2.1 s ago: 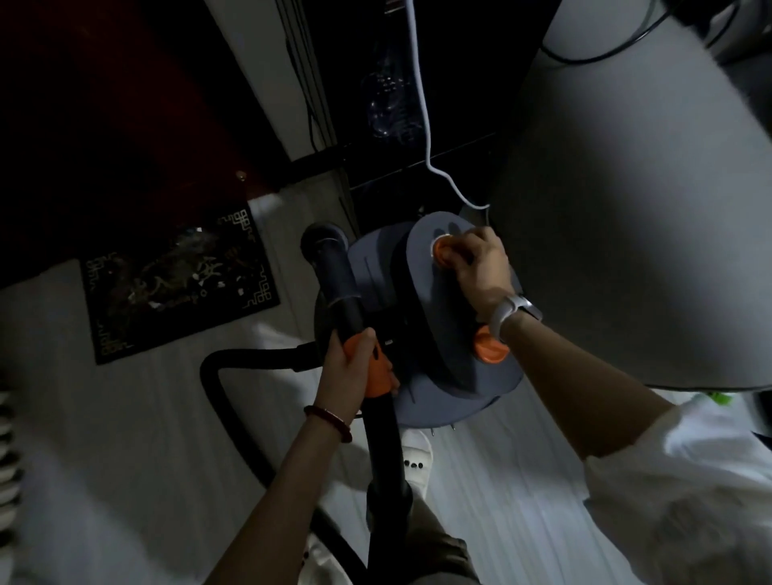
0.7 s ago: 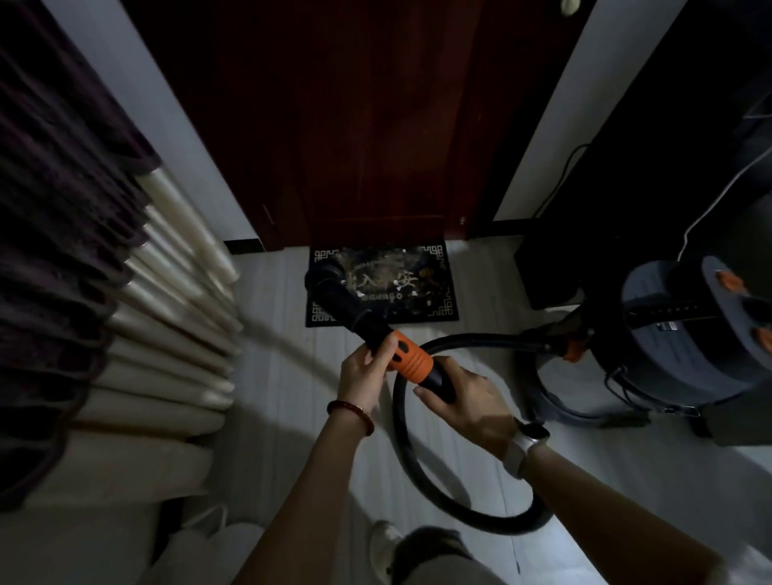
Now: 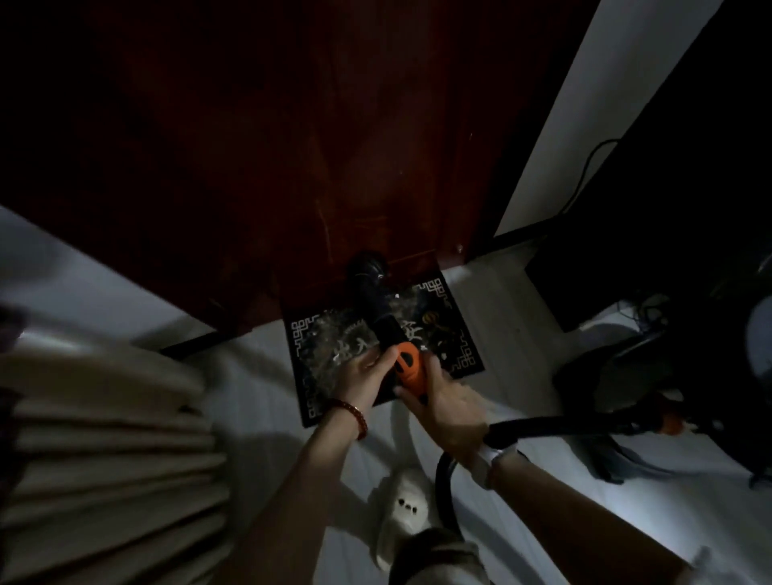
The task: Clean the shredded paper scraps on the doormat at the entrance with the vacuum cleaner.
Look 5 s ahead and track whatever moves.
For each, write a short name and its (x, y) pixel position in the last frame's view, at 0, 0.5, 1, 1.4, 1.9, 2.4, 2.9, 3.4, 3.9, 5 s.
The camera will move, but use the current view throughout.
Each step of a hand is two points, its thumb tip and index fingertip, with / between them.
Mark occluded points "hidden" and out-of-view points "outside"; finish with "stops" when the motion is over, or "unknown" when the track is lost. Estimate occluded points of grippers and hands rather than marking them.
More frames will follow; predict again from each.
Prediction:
black vacuum hose with orange-collared handle and brush nozzle: (409, 368) (418, 370) (448, 400) (451, 396) (448, 415) (448, 407) (457, 378) (455, 386) (414, 406) (439, 419)
black doormat with gold lettering: (376, 344) (376, 344) (376, 344) (376, 344) (376, 344) (376, 344) (376, 344) (368, 344) (361, 354) (370, 354)
left hand: (399, 344)/(405, 348) (391, 351)/(389, 346) (407, 382)/(404, 368) (403, 394)/(403, 366) (403, 394)/(404, 367) (403, 394)/(404, 367) (401, 393)/(403, 366) (399, 394)/(398, 362) (380, 401)/(381, 373) (400, 403)/(415, 390)
right hand: (395, 381)/(416, 351) (411, 375)/(421, 374) (442, 401)/(448, 401) (445, 397)/(457, 386) (440, 412)/(446, 403) (439, 406)/(445, 402) (446, 374)/(459, 371) (445, 381)/(450, 379) (401, 404)/(413, 393) (503, 449)/(505, 455)

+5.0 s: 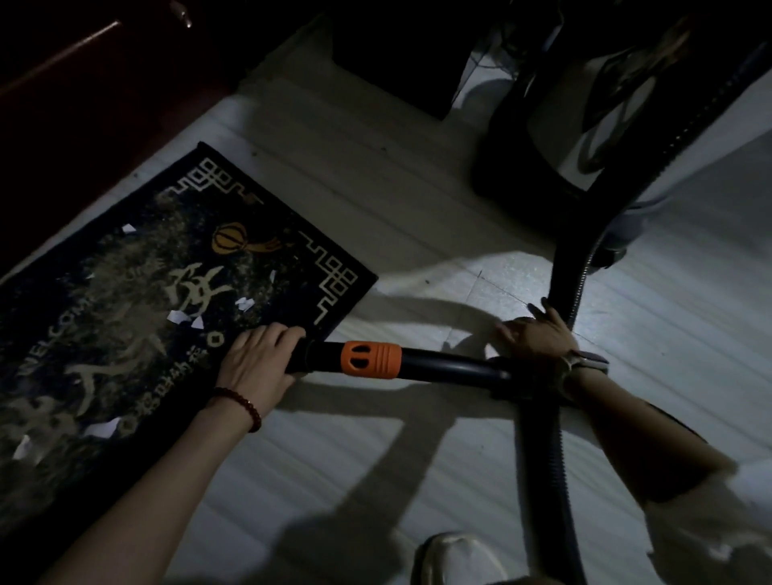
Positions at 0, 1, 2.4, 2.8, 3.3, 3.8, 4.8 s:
black vacuum hose with orange-collared handle and brush nozzle: (372, 359) (312, 350) (330, 399) (340, 352) (325, 324) (343, 274) (350, 334)
black doormat with gold lettering: (127, 344) (114, 370) (85, 367) (94, 365) (98, 359) (134, 338) (134, 338)
left hand: (282, 390)/(294, 344) (257, 384)/(190, 340) (237, 360)/(261, 330) (207, 320)/(206, 308) (244, 363)/(200, 320) (245, 364)/(192, 315) (246, 363)/(191, 317)
right hand: (497, 323)/(497, 330) (280, 357)/(291, 324) (317, 425)/(319, 381) (314, 361)/(324, 335) (296, 328)/(314, 327) (318, 280)/(330, 236) (335, 344)/(348, 305)

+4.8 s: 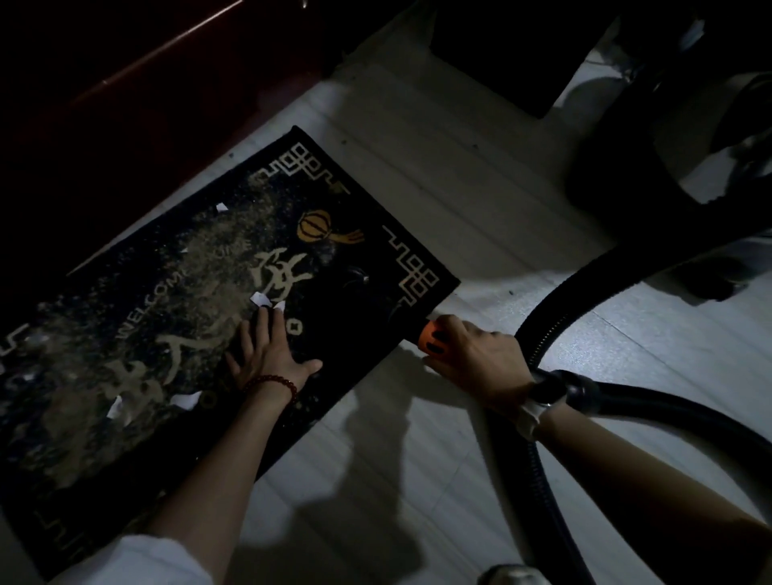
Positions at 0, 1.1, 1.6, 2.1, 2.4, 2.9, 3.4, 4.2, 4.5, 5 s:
black vacuum hose with orange-collared handle and brush nozzle: (437, 340) outside (760, 432) (638, 384) (623, 385) (406, 336) (377, 331) (356, 306) (289, 281) (236, 257)
left hand: (320, 353)/(273, 300) (722, 427)/(667, 362) (580, 316)/(567, 281) (568, 298)/(540, 266) (552, 282)/(551, 291) (335, 244)/(325, 252) (310, 276)/(314, 286) (297, 274)/(322, 269) (246, 262)/(288, 251) (302, 260)/(308, 251)
right hand: (420, 349)/(436, 309) (723, 466)/(765, 450) (700, 425)/(747, 402) (623, 398)/(639, 356) (640, 387)/(647, 355) (576, 391)/(580, 365) (352, 354)/(369, 309) (423, 339)/(432, 323) (456, 359)/(442, 292) (434, 330)/(440, 301)

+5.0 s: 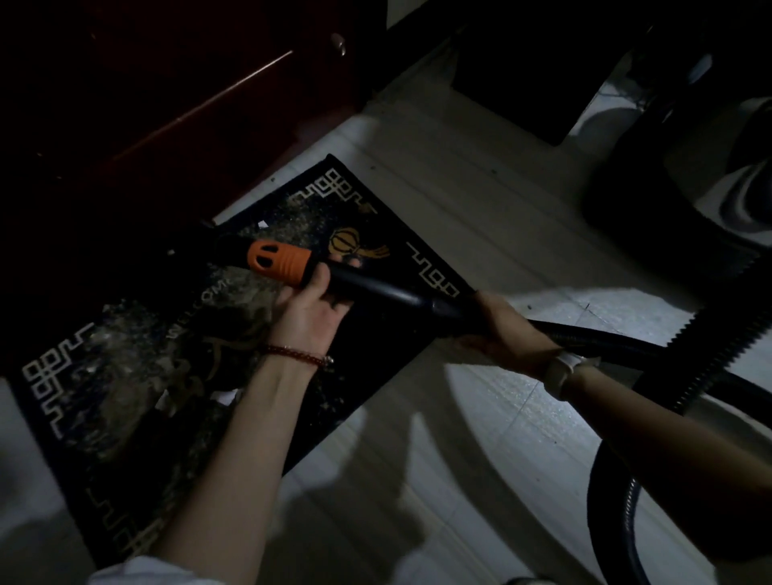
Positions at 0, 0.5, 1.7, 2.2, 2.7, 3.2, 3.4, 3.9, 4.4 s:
black vacuum hose with orange-collared handle and brush nozzle: (280, 262) (336, 281) (387, 278) (408, 276) (438, 293) (446, 271) (457, 274) (399, 291) (415, 266)
black doormat with gold lettering: (239, 347) (239, 347) (239, 347) (231, 328) (225, 324) (246, 331) stops
left hand: (338, 264)/(342, 257) (384, 282)/(384, 280) (340, 363)/(288, 314) (340, 362)/(285, 304) (341, 361)/(287, 301) (357, 364)/(328, 312) (362, 362)/(334, 320) (376, 305)/(379, 274) (391, 304)/(395, 243)
right hand: (454, 335)/(459, 309) (402, 327)/(402, 269) (362, 282)/(357, 241) (377, 284)/(381, 276) (421, 298)/(427, 263) (428, 282)/(441, 242) (455, 288)/(470, 266) (420, 308)/(418, 280) (440, 299)/(458, 293)

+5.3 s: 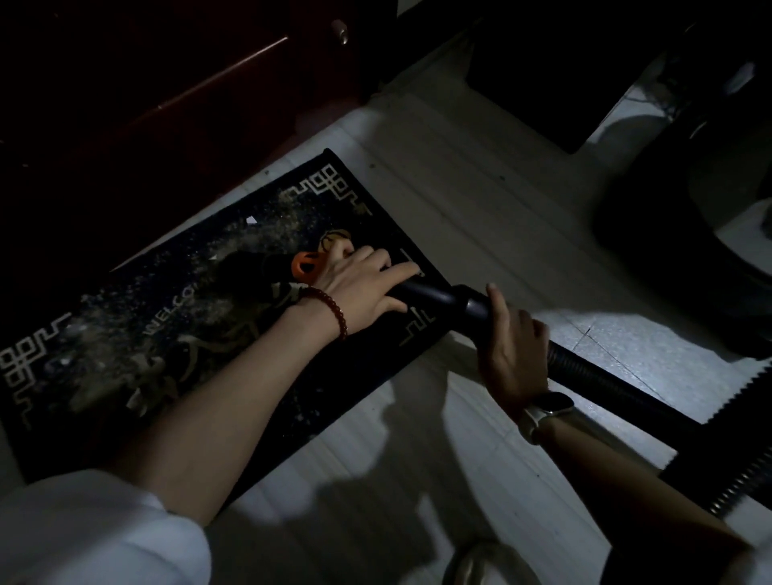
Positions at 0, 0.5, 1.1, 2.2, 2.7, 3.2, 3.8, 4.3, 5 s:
black vacuum hose with orange-collared handle and brush nozzle: (318, 268) (291, 260) (273, 277) (322, 299) (326, 300) (329, 265) (324, 260) (328, 246) (334, 274)
left hand: (405, 300)/(415, 262) (378, 308)/(396, 271) (371, 310)/(384, 271) (352, 304)/(340, 305) (328, 354)/(338, 383) (324, 320)/(332, 322) (322, 312)/(326, 317) (319, 299)/(324, 306) (319, 326)/(331, 381)
right hand: (481, 326)/(497, 282) (458, 373)/(438, 329) (404, 343)/(409, 294) (289, 247)/(296, 260) (313, 261)/(310, 279) (310, 249)/(321, 261) (308, 240)/(315, 255) (311, 223)/(318, 241) (319, 251)/(321, 265)

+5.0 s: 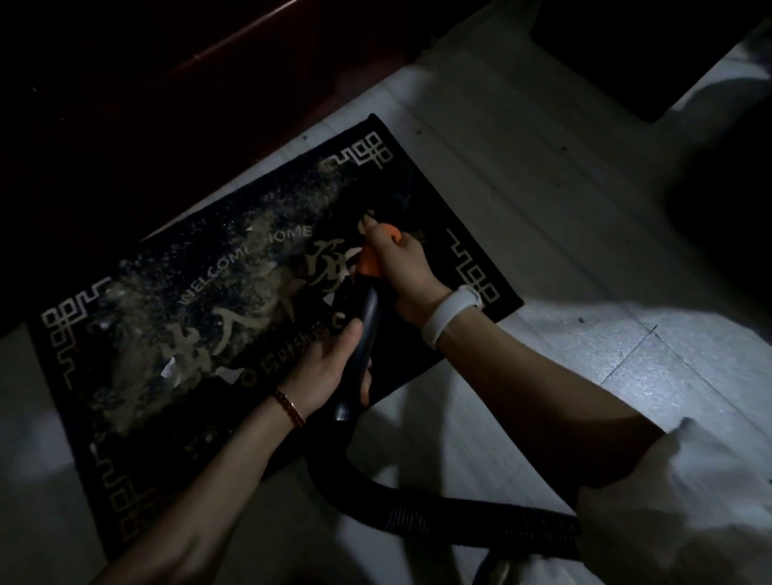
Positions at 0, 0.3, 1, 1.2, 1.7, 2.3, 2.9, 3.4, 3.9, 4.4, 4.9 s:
black vacuum hose with orange-collared handle and brush nozzle: (378, 251) (381, 269) (401, 281) (407, 321) (375, 351) (370, 318) (348, 307) (350, 314) (395, 315) (397, 322) (347, 338)
left hand: (361, 307)/(371, 367) (364, 334)/(376, 382) (383, 346)/(379, 401) (383, 387)/(376, 443) (355, 430)/(369, 473) (363, 383)/(364, 424) (345, 378)/(355, 409) (331, 382)/(346, 381) (375, 374)/(382, 433) (386, 380)/(390, 438) (334, 397)/(361, 435)
right hand: (362, 224)/(362, 240) (368, 242)/(367, 261) (393, 250)/(388, 263) (402, 286)/(394, 295) (366, 315)/(356, 335) (364, 284)/(353, 306) (336, 277)/(327, 296) (341, 284)/(331, 310) (393, 276)/(382, 299) (393, 286)/(376, 306) (340, 298)/(329, 323)

